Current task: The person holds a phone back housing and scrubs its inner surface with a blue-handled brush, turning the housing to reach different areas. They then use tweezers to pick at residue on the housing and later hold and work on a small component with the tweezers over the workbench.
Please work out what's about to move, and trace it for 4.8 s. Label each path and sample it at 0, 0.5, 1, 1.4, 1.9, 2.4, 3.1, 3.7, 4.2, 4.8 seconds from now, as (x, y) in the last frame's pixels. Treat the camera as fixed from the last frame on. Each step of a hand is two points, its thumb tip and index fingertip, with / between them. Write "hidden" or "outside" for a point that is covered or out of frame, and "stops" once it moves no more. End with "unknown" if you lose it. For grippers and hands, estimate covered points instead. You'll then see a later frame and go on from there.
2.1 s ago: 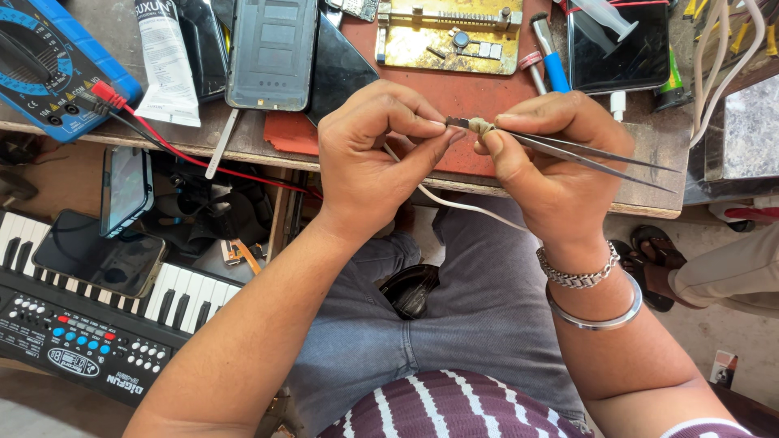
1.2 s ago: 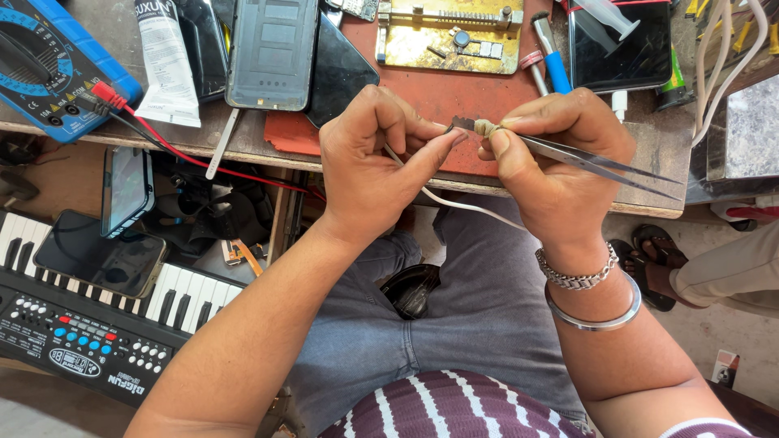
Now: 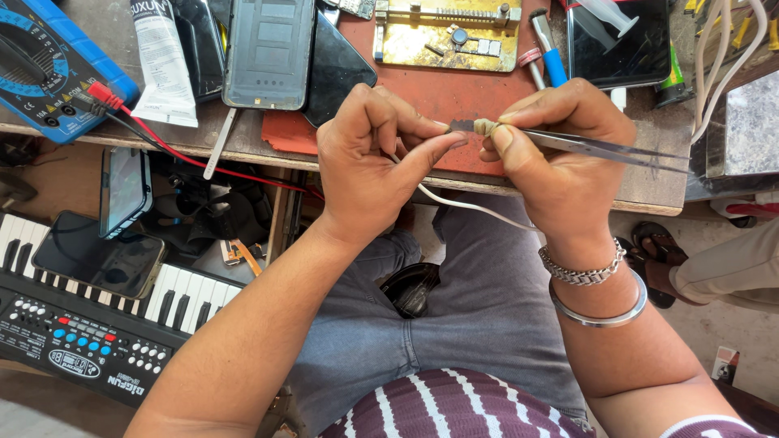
metal tweezers with a taped-on blade: (567, 142) (567, 143) (585, 124) (545, 137) (557, 124) (578, 129) (555, 169) stops
tiny dark phone component: (450, 130) (449, 132) (453, 130) (459, 134) (473, 122) (452, 125) (447, 119) stops
left hand: (454, 136)/(393, 141) (456, 135)/(383, 121) (455, 132)/(385, 118) (457, 133)/(401, 118) (463, 138)/(458, 112) (440, 130)/(437, 123) (438, 125)/(432, 112) (433, 127)/(430, 114) (437, 125)/(431, 114) (435, 125)/(437, 112)
right hand: (504, 127)/(518, 131) (502, 127)/(514, 133) (537, 106)/(527, 86) (477, 131)/(494, 123) (489, 116)/(509, 111) (560, 106)/(516, 71) (506, 151)/(509, 148) stops

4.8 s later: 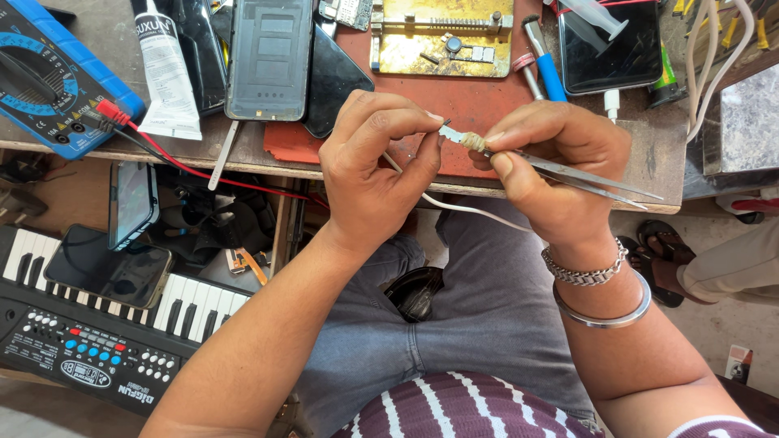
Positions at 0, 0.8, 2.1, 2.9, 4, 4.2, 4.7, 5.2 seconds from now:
metal tweezers with a taped-on blade: (550, 168) (549, 164) (548, 141) (550, 140) (532, 162) (532, 160) (527, 164) (527, 166)
tiny dark phone component: (444, 123) (441, 123) (456, 138) (460, 135) (432, 117) stops
left hand: (432, 131)/(434, 119) (434, 129)/(432, 120) (452, 144)/(450, 131) (456, 142)/(448, 129) (429, 128)/(418, 122) stops
right hand: (499, 153)/(502, 150) (500, 147)/(503, 146) (475, 137)/(502, 123) (479, 134)/(505, 121) (495, 147)/(511, 142) (493, 147)/(510, 141) (491, 148)/(506, 143) (489, 150)/(504, 146)

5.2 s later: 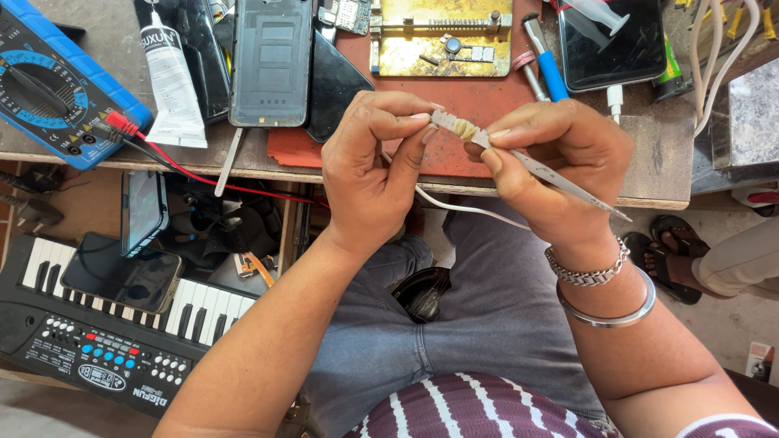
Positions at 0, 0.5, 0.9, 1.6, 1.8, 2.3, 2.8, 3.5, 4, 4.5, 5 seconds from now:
metal tweezers with a taped-on blade: (531, 164) (532, 163) (535, 165) (537, 164) (540, 158) (539, 161) (550, 128) (538, 146) (538, 144) (553, 149) (559, 143)
tiny dark phone component: (432, 120) (433, 120) (435, 124) (436, 125) (438, 122) (437, 124) (440, 123) (460, 140) (462, 139) (443, 124) (443, 128)
left hand: (433, 129)/(420, 126) (433, 129)/(420, 127) (432, 128)/(421, 127) (434, 130)/(423, 129) (431, 128)/(422, 129) (433, 127)/(424, 128) (438, 131)/(426, 123) (455, 143)/(442, 134) (452, 142)/(450, 130) (439, 128)/(427, 118) (440, 128)/(432, 119)
right hand: (491, 150)/(506, 145) (496, 146)/(510, 143) (497, 149)/(510, 146) (497, 149)/(510, 147) (498, 143)/(512, 143) (499, 145)/(513, 146) (524, 119)/(523, 96) (482, 140)/(503, 135) (483, 135)/(502, 129) (519, 136)/(526, 107) (519, 135)/(510, 126)

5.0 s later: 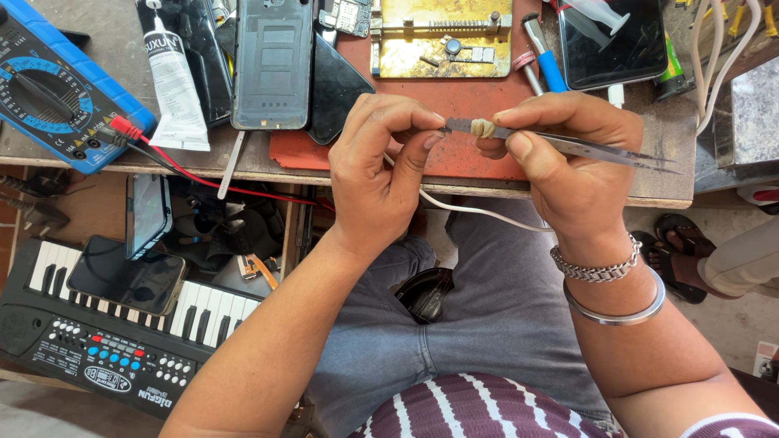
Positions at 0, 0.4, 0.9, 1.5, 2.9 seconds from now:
metal tweezers with a taped-on blade: (560, 142) (562, 143) (558, 142) (555, 143) (542, 123)
right hand: (520, 135)/(511, 127) (522, 135)/(513, 129) (516, 137)/(511, 131) (514, 140)/(508, 127) (511, 108)/(512, 91)

